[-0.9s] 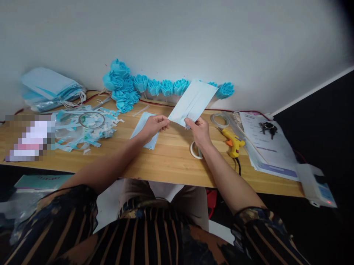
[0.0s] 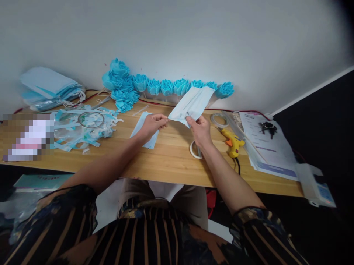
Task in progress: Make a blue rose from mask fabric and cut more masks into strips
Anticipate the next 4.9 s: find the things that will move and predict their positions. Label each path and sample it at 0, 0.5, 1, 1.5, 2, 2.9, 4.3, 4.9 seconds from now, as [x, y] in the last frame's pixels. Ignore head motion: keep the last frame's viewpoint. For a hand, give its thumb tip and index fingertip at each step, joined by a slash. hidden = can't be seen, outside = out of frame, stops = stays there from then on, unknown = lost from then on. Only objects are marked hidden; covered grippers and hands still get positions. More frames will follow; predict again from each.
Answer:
light blue face mask without ear loops: [191, 105] [188, 112] [186, 112] [190, 112] [175, 117] [170, 145] [163, 145] [163, 139]
left hand: [169, 121]/[168, 123] [178, 128]/[177, 131] [179, 131]/[175, 135] [176, 133]/[175, 135] unknown
right hand: [186, 117]/[187, 115] [182, 120]/[184, 119] [178, 122]/[180, 121] [179, 121]/[180, 121] [172, 131]/[173, 127] [181, 120]/[179, 116] [182, 120]/[178, 127] [179, 123]/[181, 126]

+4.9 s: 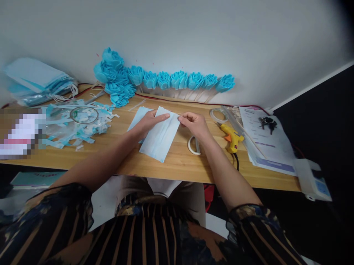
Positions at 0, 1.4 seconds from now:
light blue face mask without ear loops: [160, 135] [158, 142]
left hand: [171, 115]/[169, 116] [175, 123]/[170, 123]

